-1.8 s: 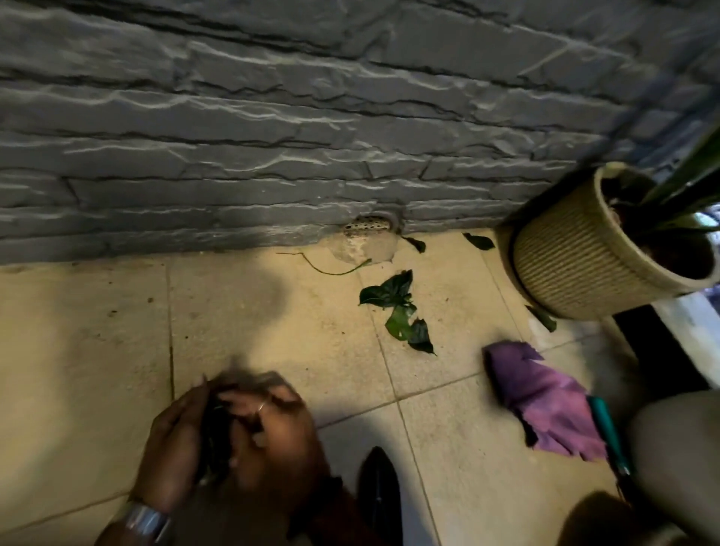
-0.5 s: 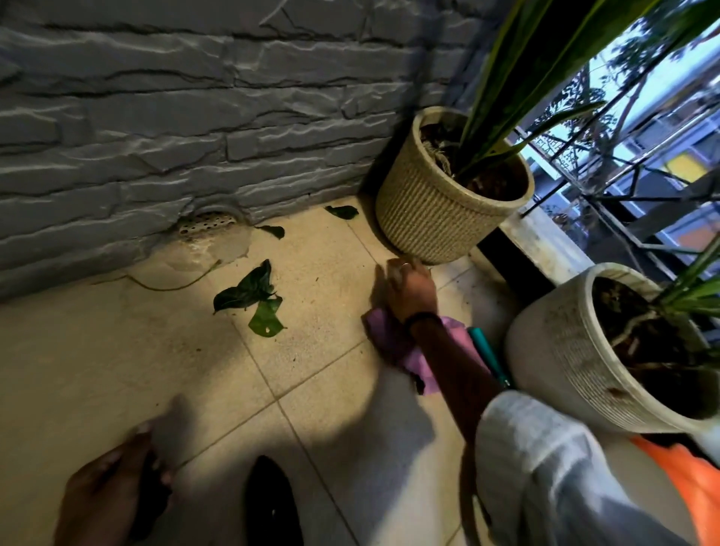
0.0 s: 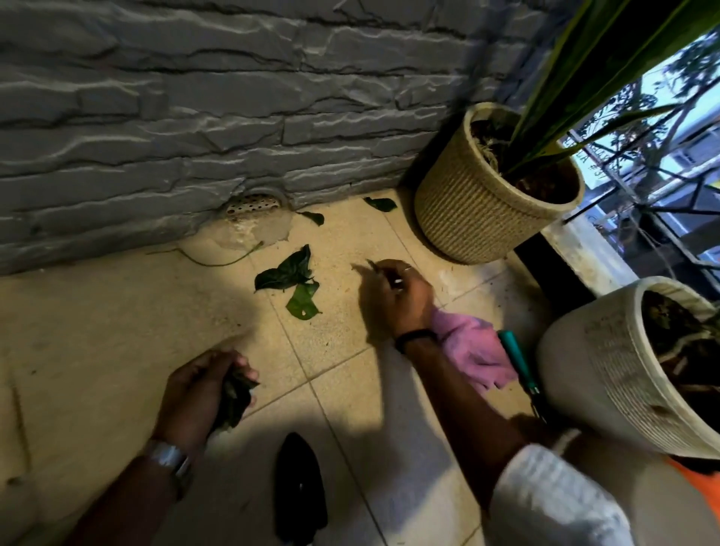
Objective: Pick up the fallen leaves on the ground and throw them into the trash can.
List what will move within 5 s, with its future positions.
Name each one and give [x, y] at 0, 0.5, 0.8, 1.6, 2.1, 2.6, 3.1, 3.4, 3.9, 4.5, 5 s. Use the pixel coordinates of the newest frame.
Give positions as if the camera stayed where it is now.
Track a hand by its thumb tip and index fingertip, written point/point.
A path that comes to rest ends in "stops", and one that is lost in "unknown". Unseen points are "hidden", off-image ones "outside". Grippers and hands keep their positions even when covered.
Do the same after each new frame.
bunch of green leaves: [233, 400] [214, 334] [220, 354] [207, 387] [202, 379] [232, 374] [207, 380] [207, 390] [145, 435] [162, 473] [164, 431]
light green leaf: [303, 302] [307, 304] [275, 329] hidden hidden hidden hidden hidden hidden hidden hidden
large dark green leaf: [286, 271] [286, 271] [286, 271] [288, 281] [207, 364] hidden hidden hidden hidden hidden hidden
small green leaf: [313, 217] [313, 217] [313, 217] [313, 217] [313, 217] [307, 216] [256, 288] [218, 377] hidden hidden hidden
left hand: [233, 347]/[249, 360] [209, 292]/[220, 317] [210, 318]/[221, 331] [201, 328]/[207, 359] [198, 319]/[214, 343] [226, 327]/[237, 338] [187, 334]/[208, 356] [195, 339]/[214, 357] [134, 384]/[157, 392] [170, 391]/[201, 403] [165, 361]/[180, 378]
right hand: [381, 278]/[378, 272] [303, 309]/[299, 297] [268, 333]/[260, 323] [288, 288]/[279, 278] [209, 362]/[199, 351] [308, 228]/[309, 228] [266, 292]/[256, 294] [227, 380]/[213, 375] [218, 403]/[212, 389] [169, 440]/[157, 413] [326, 224]/[333, 215]

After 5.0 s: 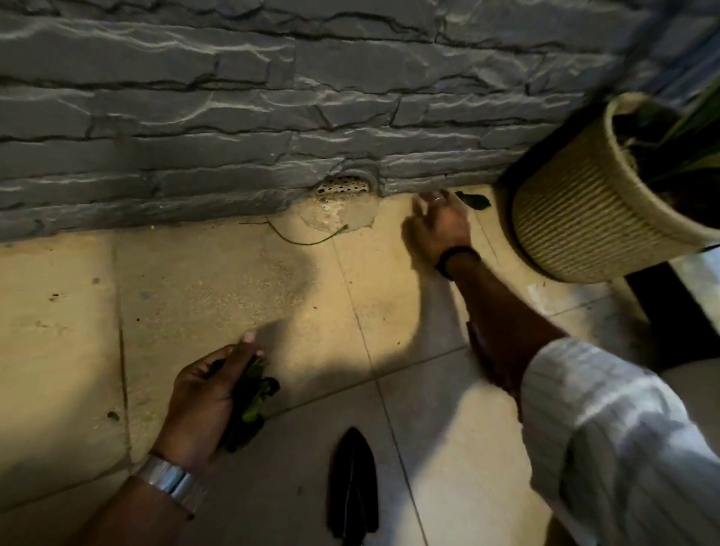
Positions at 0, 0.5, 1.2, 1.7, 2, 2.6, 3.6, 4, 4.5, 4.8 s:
bunch of green leaves: [248, 405] [246, 409] [227, 395] [242, 433] [280, 416] hidden hidden hidden hidden hidden
oval dark green leaf: [474, 200] [344, 256] hidden hidden hidden hidden hidden hidden hidden hidden
left hand: [255, 336]/[266, 356] [242, 342]/[259, 343] [206, 341]/[219, 368] [215, 382]/[231, 386] [265, 374]/[278, 370] unknown
right hand: [414, 215]/[422, 206] [352, 275]/[348, 259] [312, 247]/[311, 244] [260, 437]/[247, 408] [284, 370]/[269, 406] unknown

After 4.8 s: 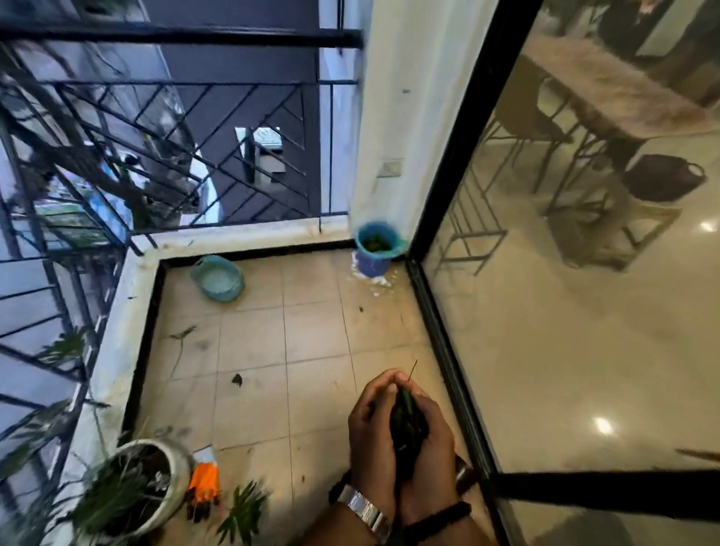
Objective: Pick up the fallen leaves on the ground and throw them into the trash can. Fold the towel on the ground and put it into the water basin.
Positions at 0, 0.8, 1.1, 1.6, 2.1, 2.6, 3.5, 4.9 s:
bunch of green leaves: [429, 425] [404, 253] [393, 237] [376, 245] [376, 245] [376, 245] hidden hidden

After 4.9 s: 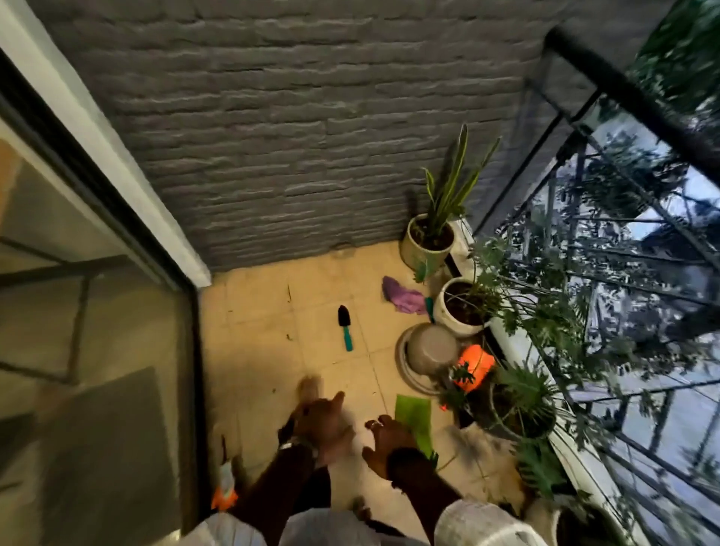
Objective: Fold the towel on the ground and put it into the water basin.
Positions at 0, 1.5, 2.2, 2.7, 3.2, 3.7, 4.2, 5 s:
pink and purple towel: [404, 297] [404, 297] [400, 292] [373, 275] [336, 162] outside outside outside
left hand: [351, 419]/[339, 388] [374, 317]/[369, 322] [347, 298]/[348, 301] [364, 283]/[360, 264] [330, 157]/[324, 156] outside outside outside
right hand: [365, 437]/[372, 414] [390, 303]/[392, 298] [390, 307]/[395, 302] [370, 274]/[372, 281] [344, 133]/[338, 141] outside outside outside

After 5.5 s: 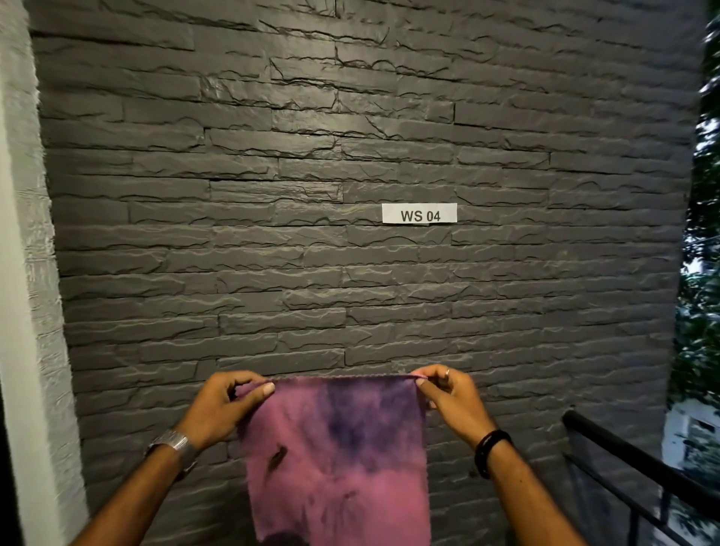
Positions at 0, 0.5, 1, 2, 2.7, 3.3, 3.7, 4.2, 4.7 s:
pink and purple towel: [336, 464] [317, 426] [322, 456] [353, 460] [340, 465] [293, 433] [294, 406] [309, 419] [307, 407]
left hand: [277, 385]/[277, 390] [249, 347]/[250, 351] [321, 341]/[315, 351] [333, 363]/[336, 375] [341, 368]/[344, 376] [292, 352]/[299, 345] [267, 336]/[261, 330] [262, 345]/[276, 342] [277, 357]/[280, 342]
right hand: [420, 383]/[411, 381] [400, 356]/[388, 350] [338, 368]/[327, 348] [368, 354]/[383, 328] [337, 389]/[353, 345] [332, 373]/[337, 379] [351, 340]/[350, 335] [334, 350]/[340, 319] [341, 358]/[340, 323]

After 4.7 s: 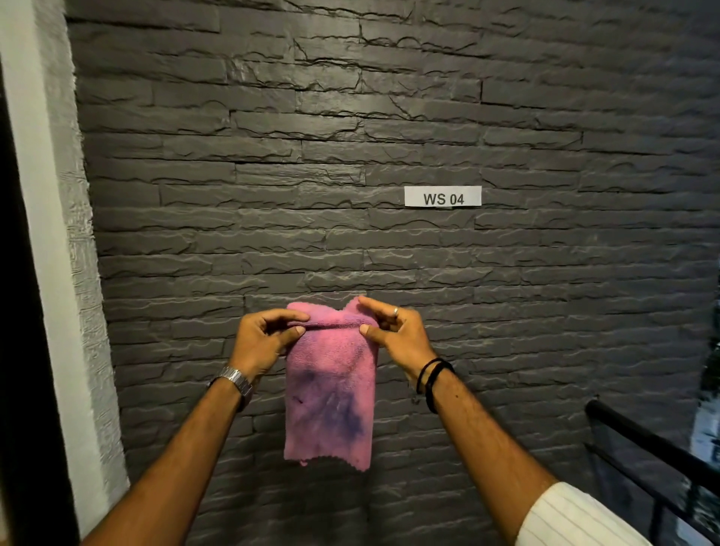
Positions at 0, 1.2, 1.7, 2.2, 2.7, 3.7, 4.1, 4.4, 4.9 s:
pink and purple towel: [331, 383] [343, 339] [347, 359] [359, 376] [346, 350] [338, 372] [340, 365] [343, 350] [344, 359]
left hand: [302, 334]/[306, 319] [315, 315]/[286, 273] [316, 317]/[299, 285] [336, 359]/[350, 367] [313, 326]/[323, 316] [294, 344]/[299, 338] [300, 329]/[308, 324] [316, 336]/[302, 312] [319, 336]/[321, 320]
right hand: [365, 336]/[364, 303] [374, 310]/[394, 276] [363, 333]/[370, 287] [361, 343]/[370, 302] [396, 335]/[387, 285] [380, 333]/[371, 327] [371, 332]/[370, 319] [370, 332]/[385, 292] [367, 350]/[362, 347]

